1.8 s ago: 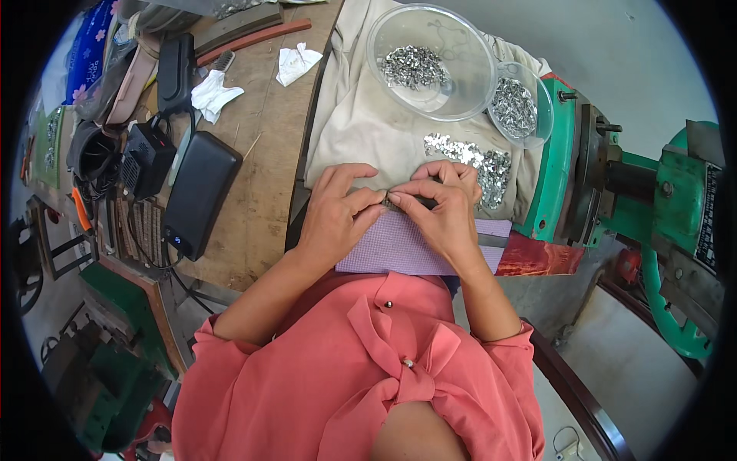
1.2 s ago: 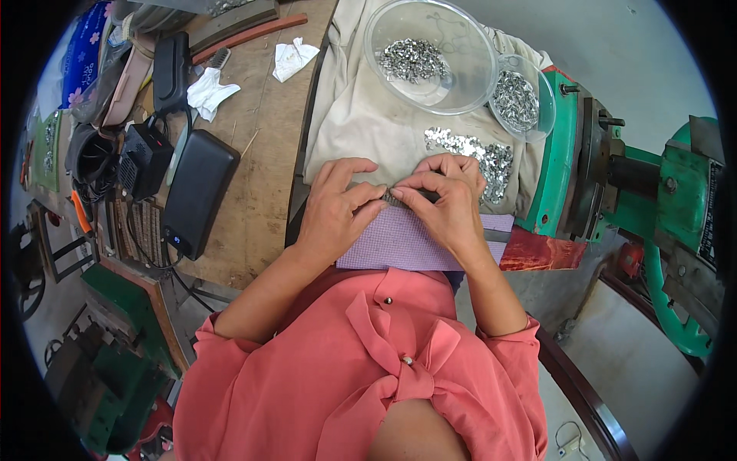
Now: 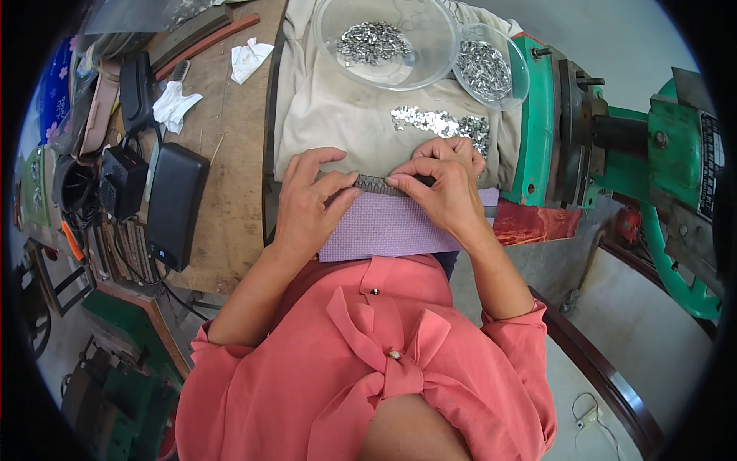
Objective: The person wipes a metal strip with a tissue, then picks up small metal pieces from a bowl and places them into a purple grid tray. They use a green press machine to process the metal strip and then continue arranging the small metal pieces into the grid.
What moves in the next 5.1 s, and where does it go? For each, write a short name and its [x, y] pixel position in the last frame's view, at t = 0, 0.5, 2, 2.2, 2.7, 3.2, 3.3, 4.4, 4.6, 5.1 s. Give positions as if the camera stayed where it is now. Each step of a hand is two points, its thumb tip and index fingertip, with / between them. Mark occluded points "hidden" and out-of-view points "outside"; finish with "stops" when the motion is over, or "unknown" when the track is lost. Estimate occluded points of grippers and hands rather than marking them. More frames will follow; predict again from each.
right hand: [393, 186]/[400, 175] [394, 185]/[401, 176] [414, 191]/[422, 180] [420, 191]/[426, 182] [422, 191]/[427, 182] [434, 190]/[438, 183] [436, 188]/[442, 181] [378, 188]/[380, 171] [368, 187]/[370, 174] [405, 153]/[408, 148]

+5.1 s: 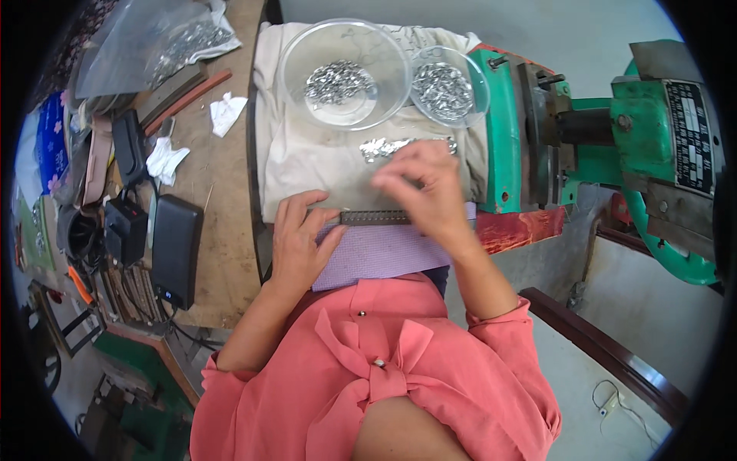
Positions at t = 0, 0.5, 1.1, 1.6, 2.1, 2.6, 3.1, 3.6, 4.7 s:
flat dark metal strip: [471, 225] [471, 225] [471, 225] [471, 225] [471, 225] [471, 225] [442, 227] [449, 227] [450, 234]
left hand: [339, 230]/[332, 214] [339, 229]/[333, 214] [338, 234]/[334, 221] [337, 231]/[332, 218] [337, 234]/[333, 219] [338, 233]/[334, 220] [337, 231]/[332, 217] [356, 245]/[369, 226] [358, 246]/[364, 230]
right hand: [377, 183]/[379, 178] [464, 81]/[467, 74] [444, 206]/[446, 194] [412, 230]/[414, 223] [428, 234]/[432, 227] [419, 238]/[417, 227] [441, 237]/[446, 221] [449, 239]/[457, 218] [445, 245]/[454, 231]

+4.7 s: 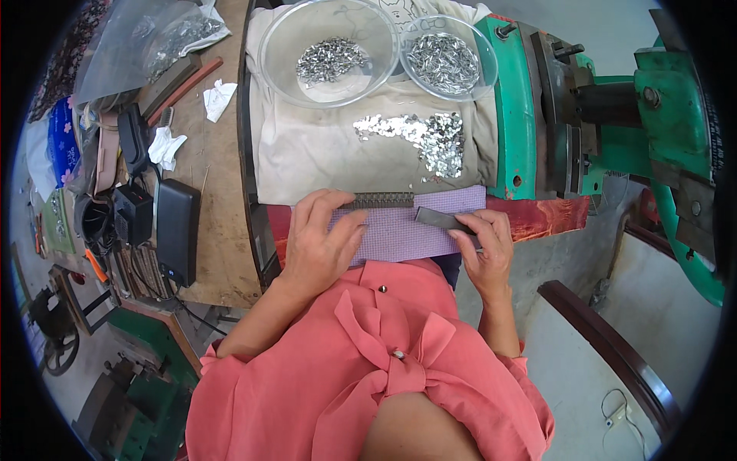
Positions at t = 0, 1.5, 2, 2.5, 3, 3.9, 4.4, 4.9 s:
slotted dark metal jig bar: [380, 199] [380, 199] [380, 199] [380, 199] [370, 193] [380, 217] [466, 215] [562, 193]
flat dark metal strip: [444, 220] [414, 232] [411, 230] [369, 206] [369, 202] [379, 213] [477, 214] [574, 198]
left hand: [356, 228]/[360, 212] [341, 222]/[339, 213] [337, 222]/[335, 213] [331, 206]/[325, 203] [341, 203]/[330, 204] [343, 229]/[340, 210] [430, 214]/[441, 195] [562, 166]/[565, 160]
right hand: [452, 232]/[461, 216] [432, 216]/[434, 206] [429, 239]/[429, 223] [398, 215]/[393, 196] [396, 213]/[393, 193] [413, 225]/[419, 209] [496, 235]/[514, 226] [566, 224]/[579, 219]

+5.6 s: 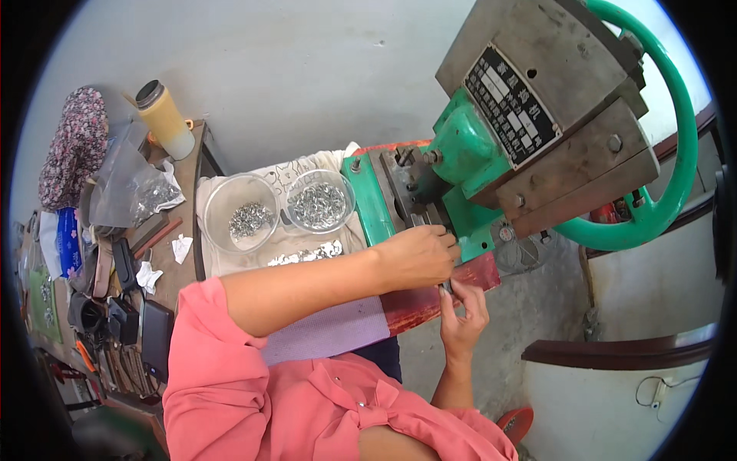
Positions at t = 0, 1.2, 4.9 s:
slotted dark metal jig bar: [443, 280] [430, 239] hidden
flat dark metal strip: [446, 282] [429, 231] hidden
green press handwheel: [631, 173] [631, 173] [631, 237]
left hand: [432, 269]/[432, 260] [414, 273]/[431, 249] [421, 233]/[405, 180]
right hand: [444, 292]/[453, 282] [448, 236]/[448, 234] [710, 165]/[702, 155]

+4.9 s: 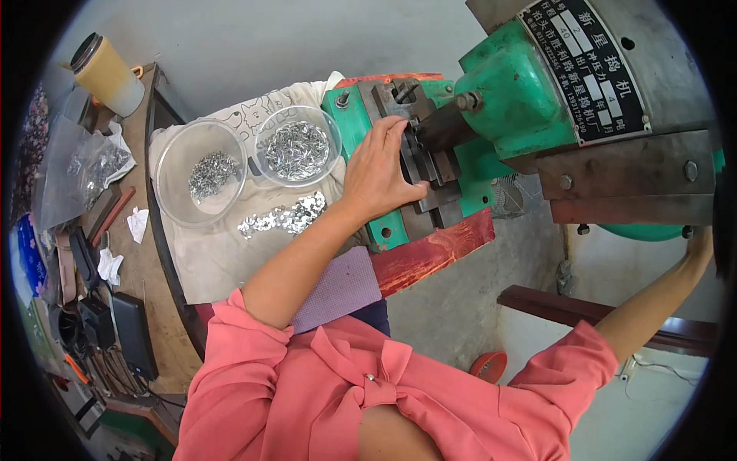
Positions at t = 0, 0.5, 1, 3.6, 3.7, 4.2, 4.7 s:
green press handwheel: [645, 232] [646, 234] [646, 237] [654, 221] [654, 223] [584, 255] [584, 255]
left hand: [420, 183]/[405, 120] [420, 183]/[404, 120] [421, 185]/[402, 124] [401, 220]/[395, 157] [399, 220]/[394, 158] [403, 233]/[413, 168] [401, 232]/[419, 179]

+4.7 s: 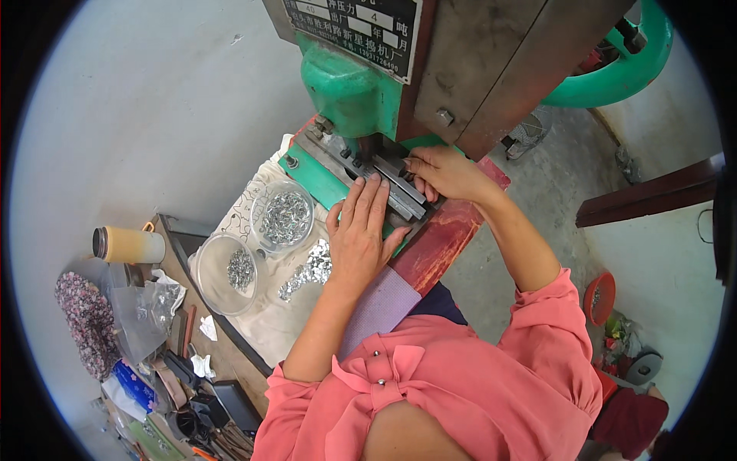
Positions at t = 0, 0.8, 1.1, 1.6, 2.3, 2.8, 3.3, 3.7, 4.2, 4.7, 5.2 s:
slotted dark metal jig bar: [400, 188] [400, 188] [400, 188] [418, 211] [353, 313] [336, 320] [337, 320] [335, 331] [250, 297] [218, 270] [307, 370]
flat dark metal strip: [401, 183] [401, 183] [401, 183] [418, 208] [331, 321] [302, 347] [299, 357] stops
left hand: [404, 232]/[384, 182] [399, 227]/[386, 182] [382, 245]/[354, 205] [390, 274]/[378, 244] [344, 317]/[343, 307] [313, 318]/[334, 313] [303, 318]/[334, 313] [321, 322]/[345, 320] [236, 313]/[254, 294] [219, 296]/[222, 281] [297, 376]/[313, 368]
right hand: [406, 161]/[415, 179] [408, 163]/[407, 175] [418, 211]/[436, 203] [434, 236]/[455, 233] [378, 304]/[376, 287] [363, 319]/[353, 310] [373, 319]/[357, 303] [361, 322]/[340, 315] [353, 309]/[324, 289] [364, 313]/[349, 305] [320, 326]/[311, 323]

